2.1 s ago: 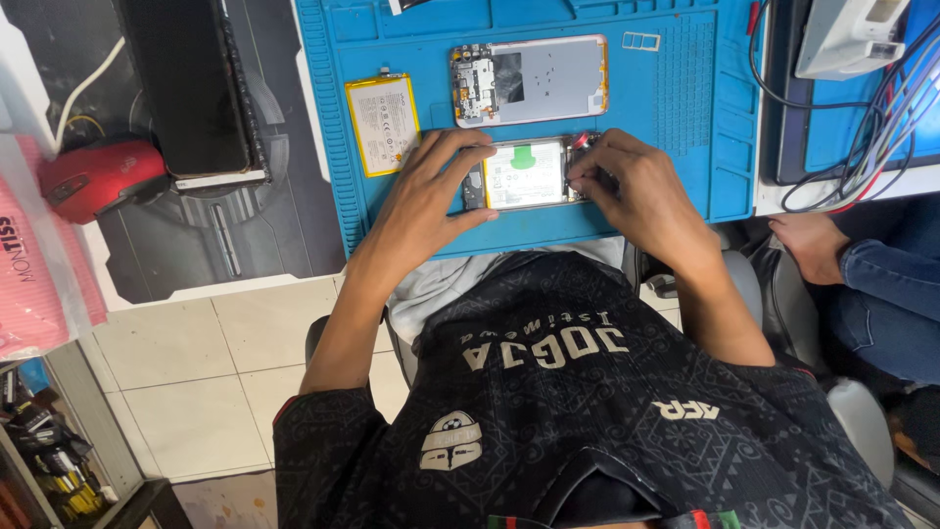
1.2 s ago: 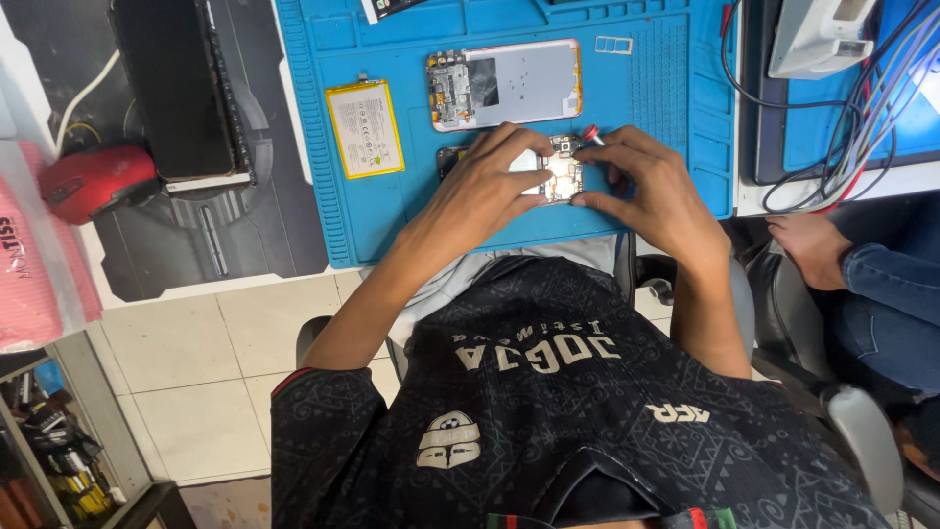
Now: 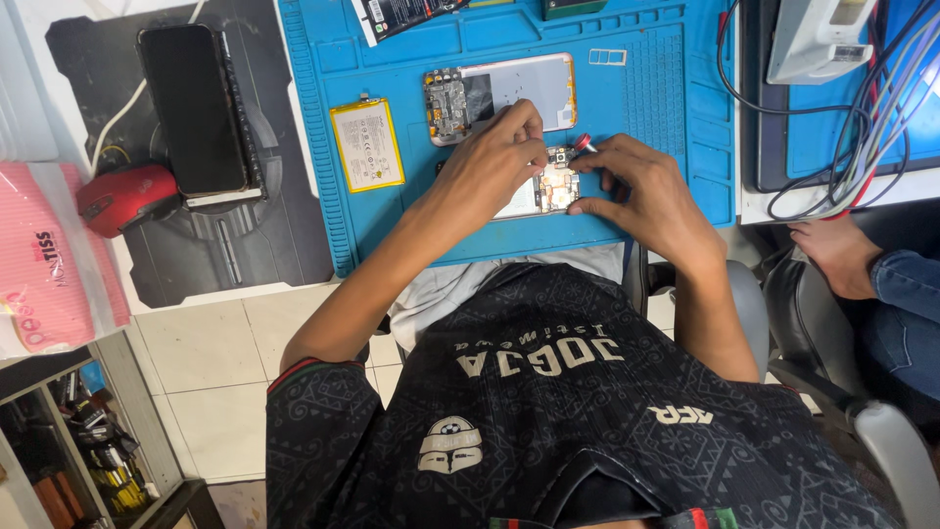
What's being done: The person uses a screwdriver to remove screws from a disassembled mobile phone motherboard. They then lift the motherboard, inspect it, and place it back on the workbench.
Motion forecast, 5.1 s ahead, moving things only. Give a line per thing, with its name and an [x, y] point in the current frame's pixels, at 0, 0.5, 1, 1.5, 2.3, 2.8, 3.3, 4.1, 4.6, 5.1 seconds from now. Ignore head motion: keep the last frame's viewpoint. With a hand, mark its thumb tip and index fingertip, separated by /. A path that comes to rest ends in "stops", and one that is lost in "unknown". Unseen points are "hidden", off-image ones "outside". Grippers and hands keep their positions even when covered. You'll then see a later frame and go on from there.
small screwdriver with red cap: [590, 147] [590, 148] [590, 146] [590, 146] [584, 155] [582, 159] stops
left hand: [543, 172]/[537, 166] [526, 166]/[524, 168] [499, 171]/[530, 145] [524, 158]/[534, 145] [546, 160]/[533, 161] [524, 158]/[529, 150] [526, 158]/[530, 160] [537, 169]/[531, 166] [532, 201]/[532, 199] [541, 206]/[530, 191]
right hand: [570, 214]/[574, 168] [570, 212]/[574, 167] [570, 213]/[573, 167] [570, 213]/[575, 167] [559, 212]/[552, 171] [554, 200]/[553, 172] [554, 199]/[555, 171] [554, 200]/[556, 166] [562, 210]/[557, 168] [561, 209]/[556, 167]

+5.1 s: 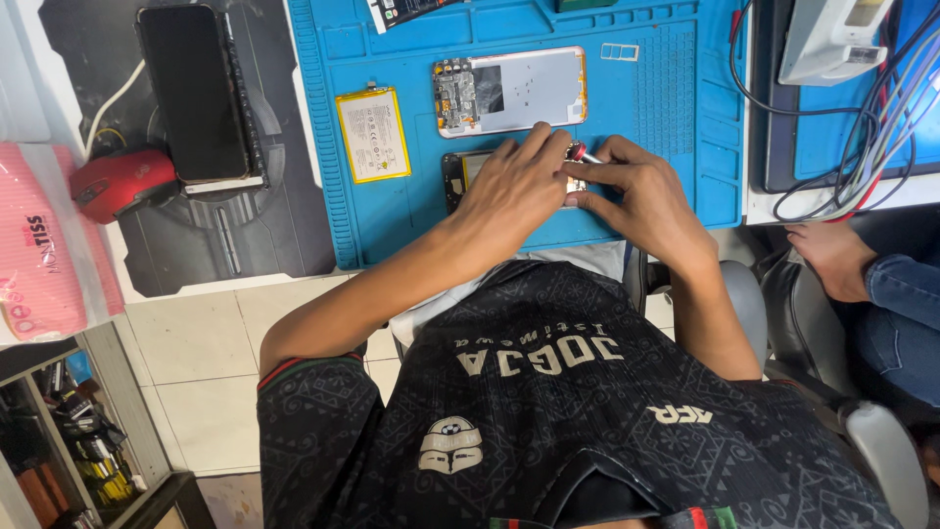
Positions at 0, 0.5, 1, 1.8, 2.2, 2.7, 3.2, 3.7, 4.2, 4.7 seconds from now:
left hand: [550, 203]/[539, 187] [550, 189]/[544, 183] [540, 197]/[537, 191] [538, 202]/[536, 198] [518, 204]/[536, 186] [524, 204]/[537, 192] [530, 199]/[538, 190] [522, 203]/[534, 192] [547, 195]/[539, 193] [547, 196]/[542, 195]

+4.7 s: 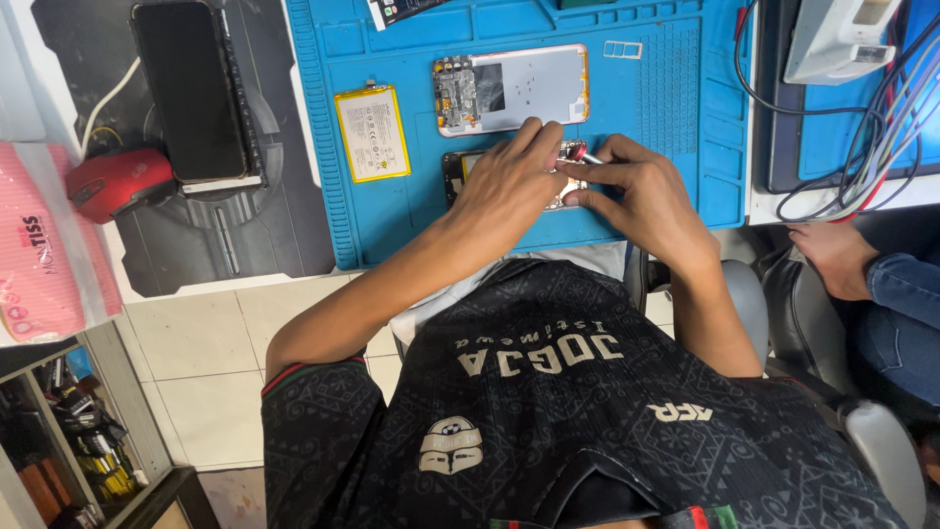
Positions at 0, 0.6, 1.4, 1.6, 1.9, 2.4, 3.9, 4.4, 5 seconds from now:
left hand: [548, 194]/[543, 193] [549, 185]/[584, 173] [556, 187]/[586, 175] [557, 187]/[584, 175] [554, 191]/[586, 173] [551, 189]/[587, 175] [557, 199]/[547, 193] [545, 200]/[543, 184] [559, 195]/[574, 181]

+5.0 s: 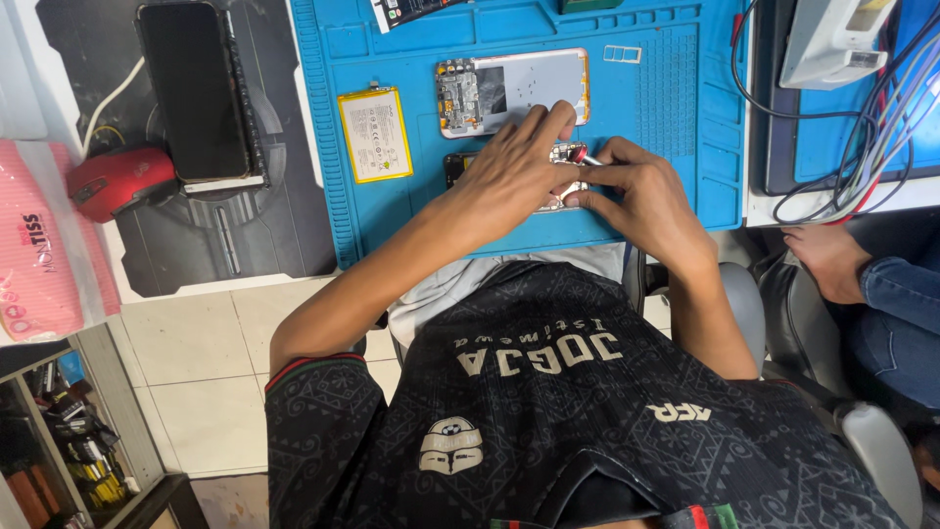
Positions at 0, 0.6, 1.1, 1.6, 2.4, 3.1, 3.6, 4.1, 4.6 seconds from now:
small screwdriver with red cap: [589, 159] [589, 158] [589, 158] [588, 158] [570, 167] [563, 163] [558, 150] stops
phone motherboard: [568, 182] [568, 181] [568, 182] [568, 181] [564, 174] [549, 170] stops
left hand: [559, 195]/[574, 183] [557, 198]/[584, 176] [557, 200]/[581, 176] [540, 210]/[559, 182] [545, 194]/[539, 176] [526, 190]/[522, 186] stops
right hand: [571, 205]/[575, 173] [572, 205]/[572, 174] [572, 205]/[572, 174] [571, 205]/[564, 165] [558, 205]/[557, 192] [557, 196]/[563, 185] [566, 190]/[565, 181] [563, 189]/[561, 181] [563, 195]/[559, 186]

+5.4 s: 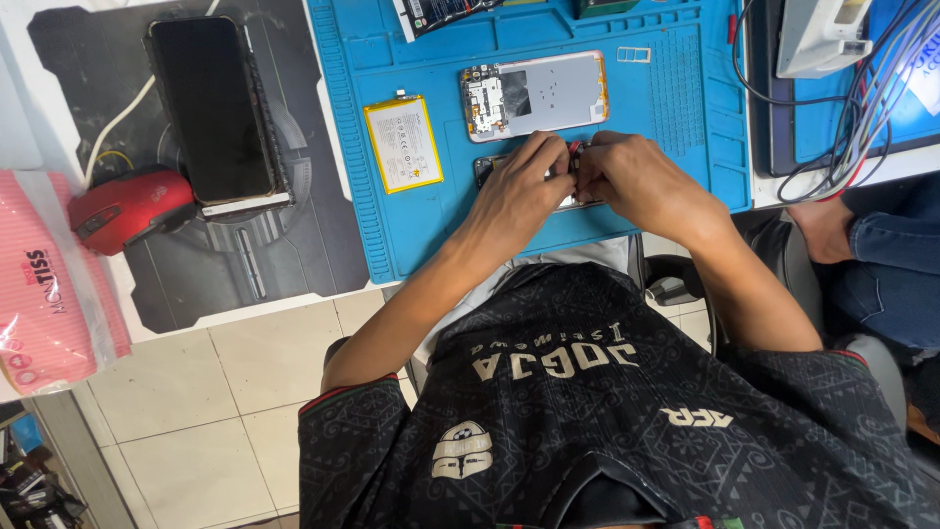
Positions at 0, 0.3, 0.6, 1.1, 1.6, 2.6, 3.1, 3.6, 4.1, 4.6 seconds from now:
small screwdriver with red cap: [577, 153] [578, 152] [587, 154] [591, 154] [596, 162] [624, 123] stops
phone motherboard: [576, 172] [579, 172] [582, 170] [583, 168] [589, 170] [602, 184] stops
left hand: [555, 196]/[556, 196] [561, 193]/[556, 194] [561, 193]/[556, 194] [567, 193]/[559, 193] [570, 195]/[566, 190] [591, 171]/[582, 166] [582, 164]/[583, 158] [580, 168]/[578, 158] [578, 167]/[580, 157] [581, 171]/[583, 149]
right hand: [588, 193]/[588, 186] [589, 192]/[589, 180] [587, 200]/[584, 185] [589, 193]/[586, 182] [581, 203]/[584, 183] [607, 172]/[609, 143] [607, 180]/[605, 144] stops

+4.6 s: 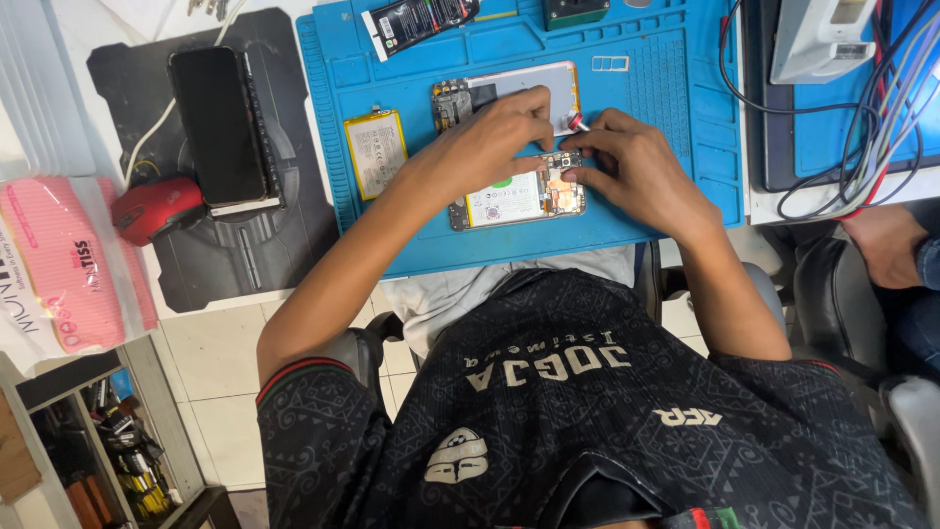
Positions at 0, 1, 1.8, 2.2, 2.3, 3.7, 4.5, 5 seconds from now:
small screwdriver with red cap: [582, 126] [592, 132] [587, 141] [590, 154] [590, 154] [587, 155] [584, 147] [575, 140]
left hand: [544, 173]/[547, 151] [543, 203]/[544, 177] [551, 211]/[550, 174] [554, 215]/[543, 196] [553, 213]/[541, 196] [579, 240]/[539, 181] [572, 236]/[546, 186] [569, 236]/[546, 184]
right hand: [566, 181]/[565, 147] [574, 201]/[568, 147] [568, 212]/[564, 160] [561, 214]/[565, 168] [562, 216]/[562, 168] [561, 224]/[567, 157] [564, 226]/[558, 150] [564, 224]/[560, 152]

